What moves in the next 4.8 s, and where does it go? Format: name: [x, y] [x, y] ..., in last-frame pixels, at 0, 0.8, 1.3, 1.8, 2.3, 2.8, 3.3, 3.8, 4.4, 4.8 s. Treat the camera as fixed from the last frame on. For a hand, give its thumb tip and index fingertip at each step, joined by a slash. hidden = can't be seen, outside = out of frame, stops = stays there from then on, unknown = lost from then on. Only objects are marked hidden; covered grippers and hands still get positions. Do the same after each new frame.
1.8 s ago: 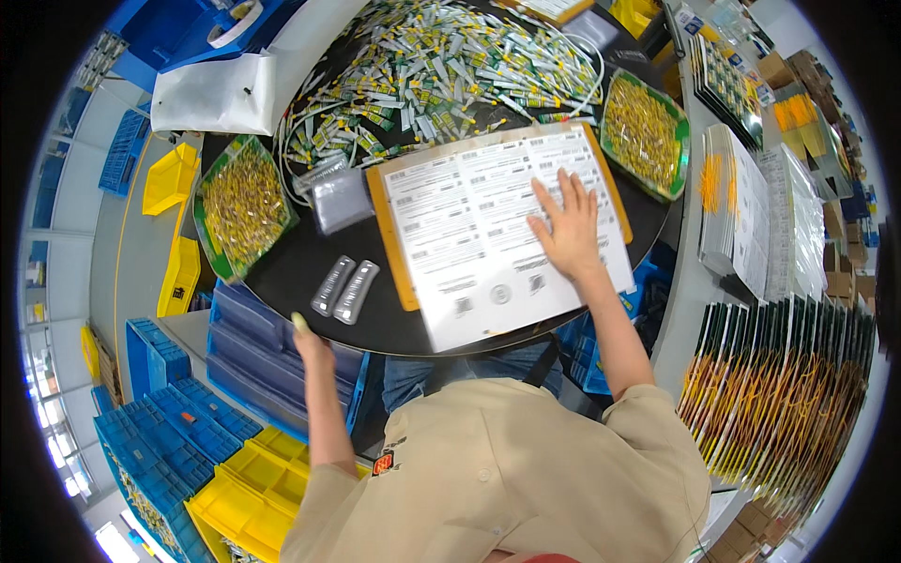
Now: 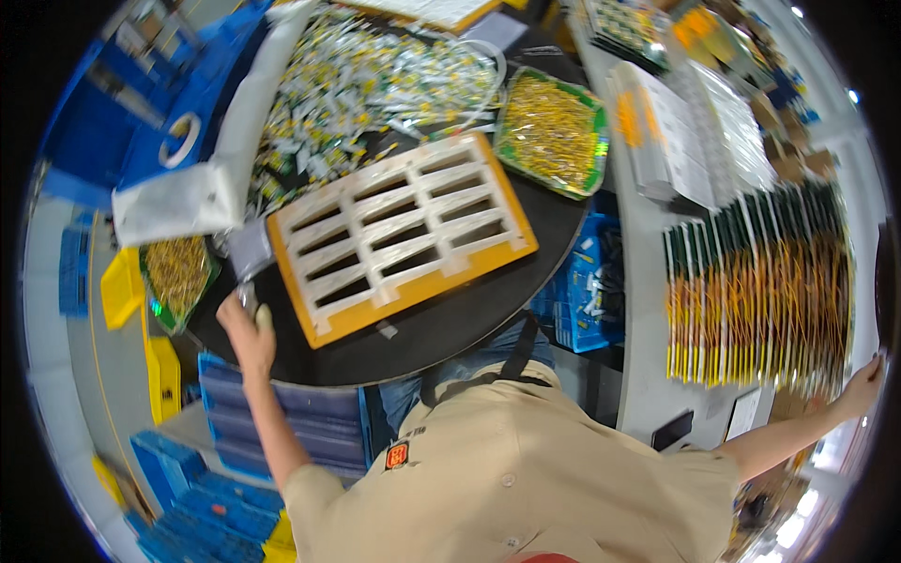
round black turntable: [401, 141] [369, 169] stops
stack of clear plastic blisters: [246, 297] [357, 293] [372, 330] [374, 328] [406, 293] [406, 306] [452, 262] [446, 255] [343, 287] [251, 352]
left hand: [257, 307]/[236, 285] [320, 257]/[321, 271] [340, 298]/[345, 310] [352, 302]/[355, 314] [394, 248]/[394, 262] [394, 279]/[398, 291] [450, 232]/[449, 241] [443, 230]/[445, 240] [342, 285]/[348, 273] [253, 288]/[245, 285]

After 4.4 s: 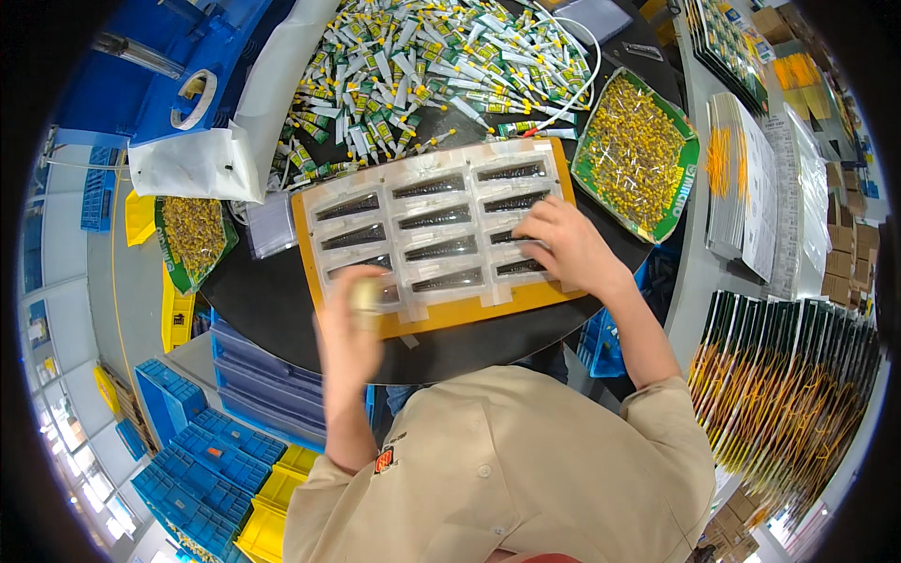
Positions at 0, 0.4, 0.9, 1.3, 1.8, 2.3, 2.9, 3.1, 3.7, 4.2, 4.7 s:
stack of clear plastic blisters: [369, 296] [265, 331] stops
yellow-capped glue tube: hidden [456, 106] [505, 174] stops
yellow-capped glue tube: hidden hidden hidden [454, 104] [433, 186] stops
yellow-capped glue tube: hidden hidden hidden hidden [365, 100] [367, 234] [354, 237] stops
yellow-capped glue tube: hidden hidden hidden hidden [420, 95] [377, 149] [348, 207] stops
yellow-capped glue tube: hidden hidden hidden hidden hidden hidden [360, 165] [358, 270] stops
yellow-capped glue tube: hidden hidden hidden hidden hidden hidden hidden hidden [355, 153] [438, 217] [437, 218]
left hand: [368, 294]/[377, 281] [273, 263]/[264, 257] [405, 138]/[361, 138] [406, 130]/[372, 127] [371, 103]/[358, 90] [357, 239]/[357, 219] [380, 308]/[386, 291] [382, 318]/[391, 301] [335, 152]/[349, 141] [419, 256]/[447, 233] [450, 284]/[471, 252]
right hand: [524, 244]/[526, 236] [455, 107]/[463, 98] [517, 160]/[508, 151] [465, 108]/[463, 97] [445, 100]/[425, 101] [398, 144]/[394, 134] [358, 181]/[358, 170] [384, 266]/[376, 257] [455, 167]/[452, 161] [443, 125]/[436, 122] [427, 134]/[427, 121]

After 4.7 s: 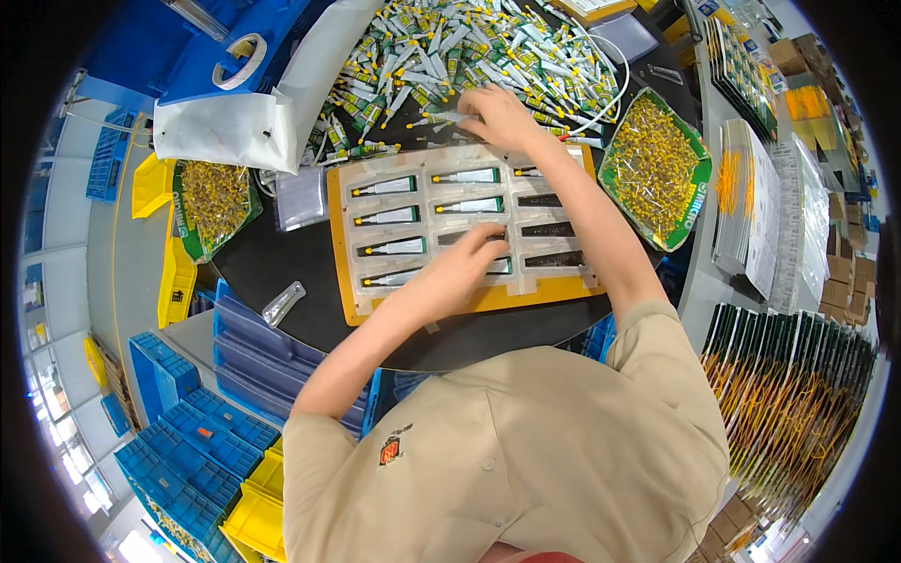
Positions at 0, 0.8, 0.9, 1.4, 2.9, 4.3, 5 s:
yellow-capped glue tube: hidden [514, 114] [533, 150] [550, 201] stops
yellow-capped glue tube: hidden [432, 101] [464, 173] [569, 259] [559, 259] stops
yellow-capped glue tube: hidden hidden hidden [517, 98] [562, 230] stops
bunch of small yellow nozzles: hidden hidden hidden hidden [639, 142] [630, 153] [347, 231]
left hand: [476, 274]/[500, 243] [435, 125]/[444, 110] [467, 179]/[478, 161] [534, 262]/[539, 251] [581, 182]/[597, 171] [625, 160]/[627, 150] [343, 246]/[343, 238]
right hand: [463, 129]/[464, 117] [516, 132]/[516, 121] [555, 160]/[553, 151] [525, 110]/[520, 98] [629, 147]/[637, 138] [637, 153]/[634, 144] [397, 192]/[385, 185]

